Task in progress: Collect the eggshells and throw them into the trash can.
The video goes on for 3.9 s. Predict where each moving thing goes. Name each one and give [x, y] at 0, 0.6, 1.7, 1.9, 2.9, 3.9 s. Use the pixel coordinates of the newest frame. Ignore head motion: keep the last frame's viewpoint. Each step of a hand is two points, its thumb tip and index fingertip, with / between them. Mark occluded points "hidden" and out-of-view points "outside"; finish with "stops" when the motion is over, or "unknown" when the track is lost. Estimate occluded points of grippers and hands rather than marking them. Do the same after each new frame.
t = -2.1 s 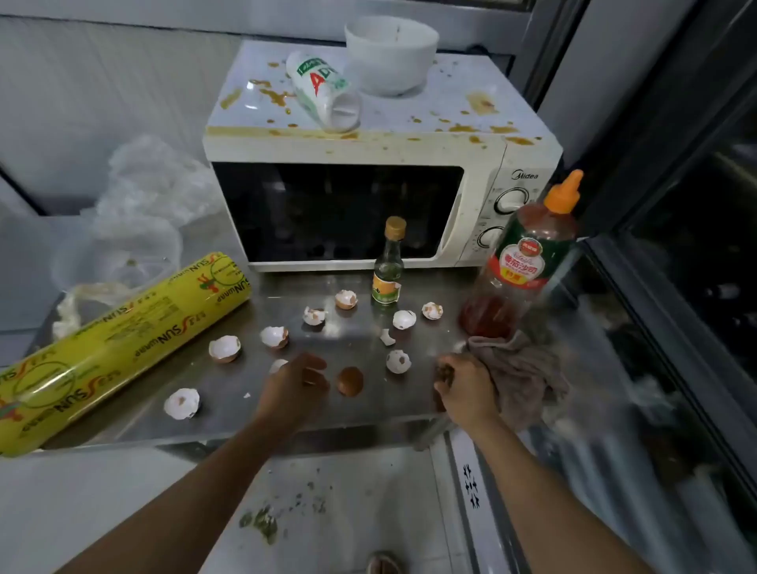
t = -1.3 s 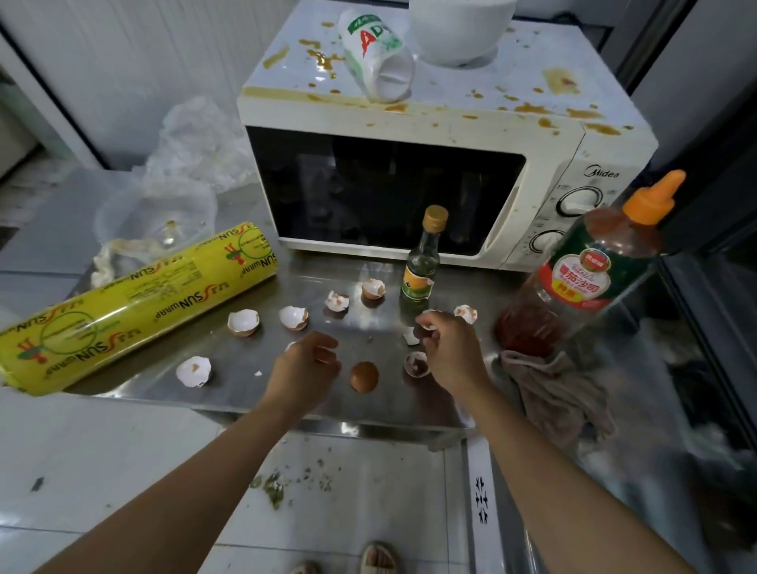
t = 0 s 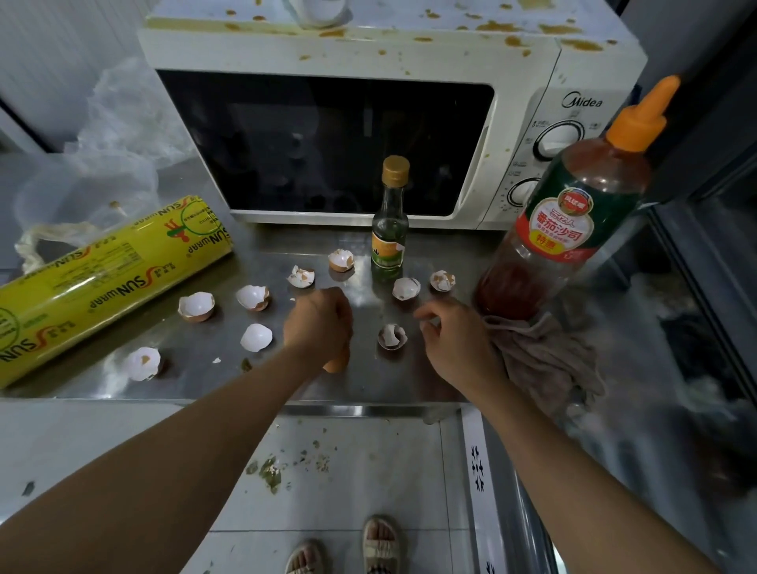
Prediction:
white eggshell half: [257, 338] hidden [259, 337] [259, 338] [250, 298] [164, 343]
jagged eggshell half: [300, 278] [300, 278] [300, 278] [300, 274] [304, 275] [279, 331]
left hand: [340, 315]/[346, 315] [308, 327]/[310, 308] [267, 355]/[260, 314] [262, 350]/[262, 320] [259, 304]/[251, 292] [180, 355]/[168, 322]
right hand: [426, 316]/[416, 310] [378, 319]/[375, 300] [306, 288]/[300, 295] [308, 288]/[296, 283] [294, 283]/[298, 248] [274, 347]/[268, 327]

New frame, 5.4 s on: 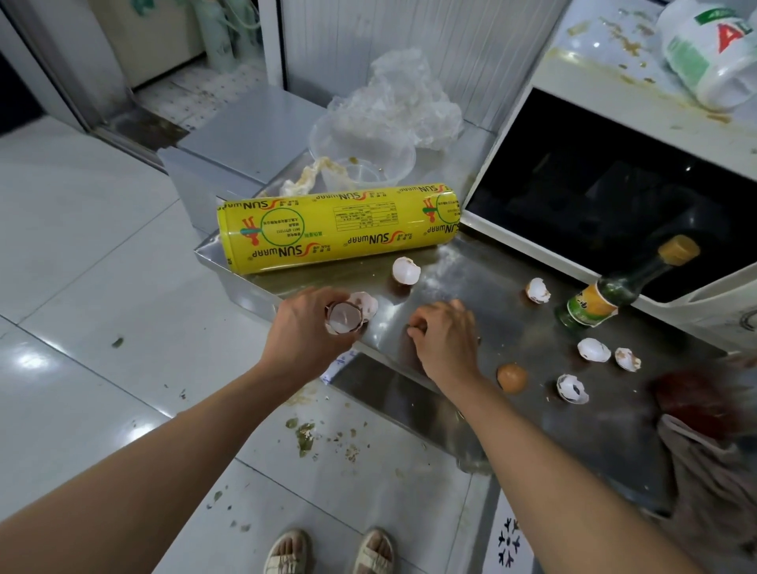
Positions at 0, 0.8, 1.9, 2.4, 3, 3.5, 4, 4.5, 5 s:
white eggshell half: [344, 317] [353, 308] [315, 300] [366, 296] [355, 296] [370, 306] [380, 310] [384, 315] [386, 316]
jagged eggshell half: hidden [464, 339] [358, 304] [385, 312] [380, 310] [386, 314] hidden hidden hidden
left hand: [361, 329]/[350, 295] [364, 323]/[357, 288] [328, 312]/[319, 275] [381, 310]/[370, 271] [368, 310]/[357, 276] [381, 319]/[373, 282] [388, 327]/[384, 289] [396, 330]/[391, 285] [397, 330]/[393, 303]
right hand: [411, 319]/[414, 319] [479, 328]/[477, 326] [373, 307]/[362, 294] [408, 309]/[409, 279] [373, 330]/[382, 283] [386, 330]/[393, 286] [426, 326]/[405, 304] [429, 322]/[412, 305] [441, 324]/[425, 303]

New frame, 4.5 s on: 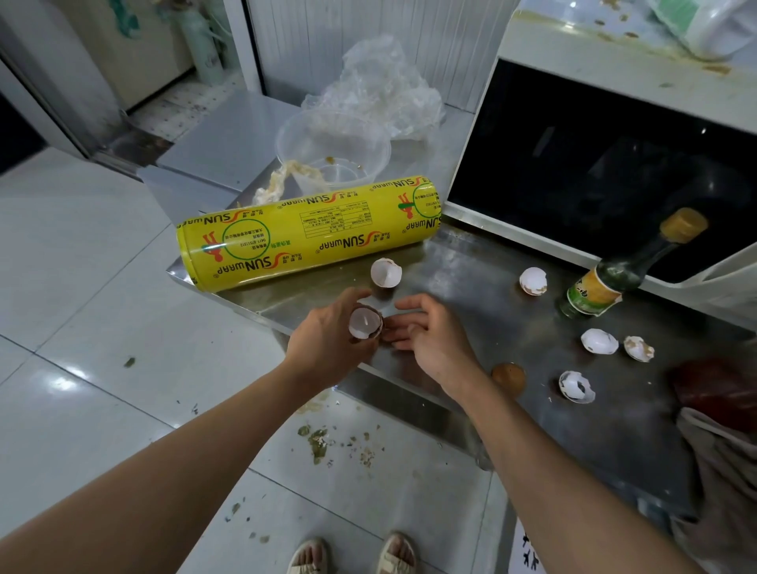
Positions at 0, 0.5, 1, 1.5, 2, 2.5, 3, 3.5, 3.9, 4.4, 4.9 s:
white eggshell half: [364, 322] [368, 323] [390, 275] [425, 285] [477, 304] [489, 316] [487, 323] [491, 320] [494, 308] [484, 306] [454, 292]
white eggshell half: [598, 342] [598, 342] [598, 342] [598, 342] [600, 341] [607, 348] [589, 382] [585, 382] [648, 339] [623, 351] [560, 293]
left hand: [378, 338]/[371, 289] [381, 337]/[375, 309] [398, 283]/[394, 258] [435, 299]/[430, 270] [488, 321]/[483, 284] [502, 333]/[495, 298] [503, 343]/[497, 306] [504, 339]/[499, 302] [506, 327]/[501, 290] [496, 326]/[492, 289] [466, 308]/[462, 271]
right hand: [415, 326]/[393, 309] [428, 327]/[408, 306] [458, 308]/[444, 287] [527, 304]/[529, 281] [598, 349]/[612, 328] [601, 346]/[603, 349] [567, 388]/[593, 356] [576, 389]/[577, 362] [644, 347]/[650, 326] [622, 360]/[622, 333] [556, 300]/[558, 270]

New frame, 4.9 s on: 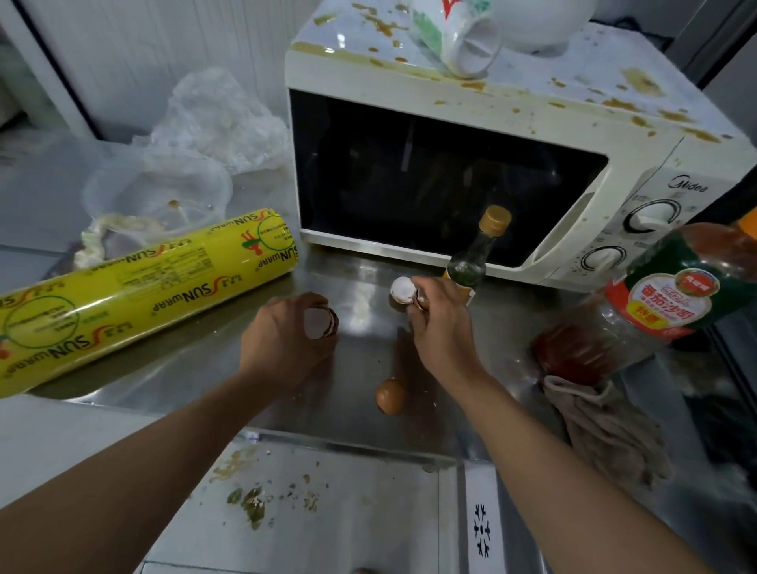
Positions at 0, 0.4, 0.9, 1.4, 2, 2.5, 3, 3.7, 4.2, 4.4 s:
white eggshell half: [319, 322] [297, 323] [303, 340] [330, 376] [343, 386] [335, 388] [325, 388] [334, 386] [348, 381] [359, 377]
brown domed eggshell: [390, 396] [390, 396] [390, 396] [390, 396] [390, 396] [390, 396] [374, 395] [394, 391] [447, 374] [471, 370]
white eggshell half: [420, 299] [392, 291] [411, 328] [450, 384] [422, 396] [405, 400] hidden hidden hidden hidden
left hand: [334, 336]/[325, 298] [310, 335]/[301, 300] [318, 355]/[310, 317] [347, 392]/[337, 350] [360, 403]/[350, 358] [350, 405]/[340, 361] [341, 404]/[332, 362] [350, 402]/[340, 361] [365, 397]/[355, 355] [376, 393]/[366, 351]
right hand: [417, 307]/[413, 278] [389, 301]/[387, 274] [411, 336]/[403, 314] [444, 391]/[440, 360] [411, 406]/[412, 375] [371, 416]/[385, 364] [354, 416]/[366, 374] [380, 405]/[387, 373] [431, 386]/[441, 359] [456, 383]/[465, 355]

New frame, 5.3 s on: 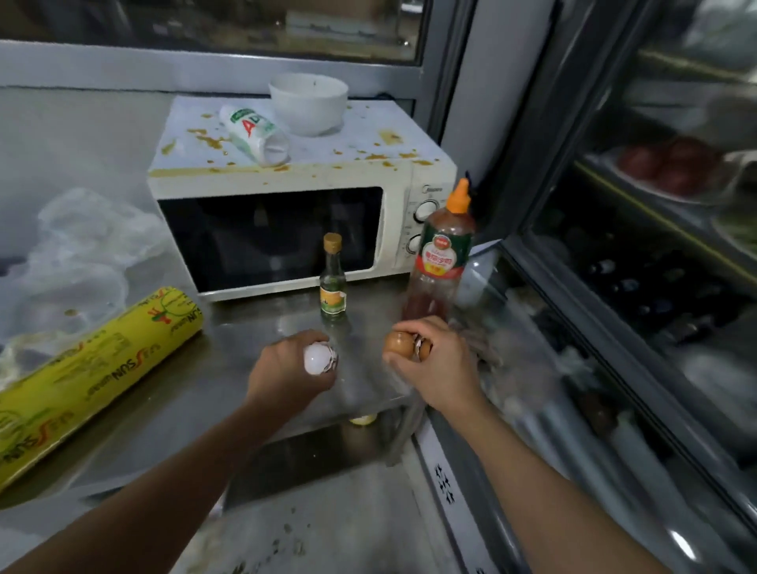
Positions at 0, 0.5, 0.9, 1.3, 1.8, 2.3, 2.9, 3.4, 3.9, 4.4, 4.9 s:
white eggshell half: [318, 359] [417, 476] outside hidden hidden hidden hidden hidden hidden hidden hidden
brown domed eggshell: [400, 344] outside hidden hidden hidden hidden hidden hidden hidden hidden hidden
left hand: [336, 371]/[328, 339] [431, 520]/[442, 460] outside unknown
right hand: [384, 355]/[391, 329] [521, 557]/[551, 532] unknown

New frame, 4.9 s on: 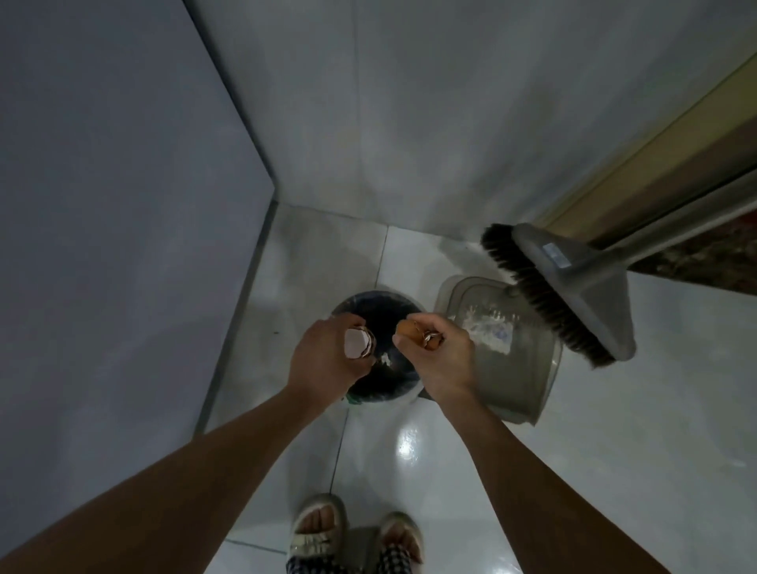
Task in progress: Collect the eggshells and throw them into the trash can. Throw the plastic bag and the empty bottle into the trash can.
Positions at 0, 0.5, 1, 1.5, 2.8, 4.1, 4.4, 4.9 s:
brown domed eggshell: [409, 331] [380, 340] [377, 357] [377, 357] hidden hidden hidden hidden
left hand: [375, 361]/[364, 322] [360, 352]/[352, 324] [348, 355]/[343, 319] [305, 354]/[301, 262] unknown
right hand: [393, 339]/[402, 321] [375, 342]/[380, 327] [387, 358]/[395, 318] [403, 341]/[424, 251] unknown

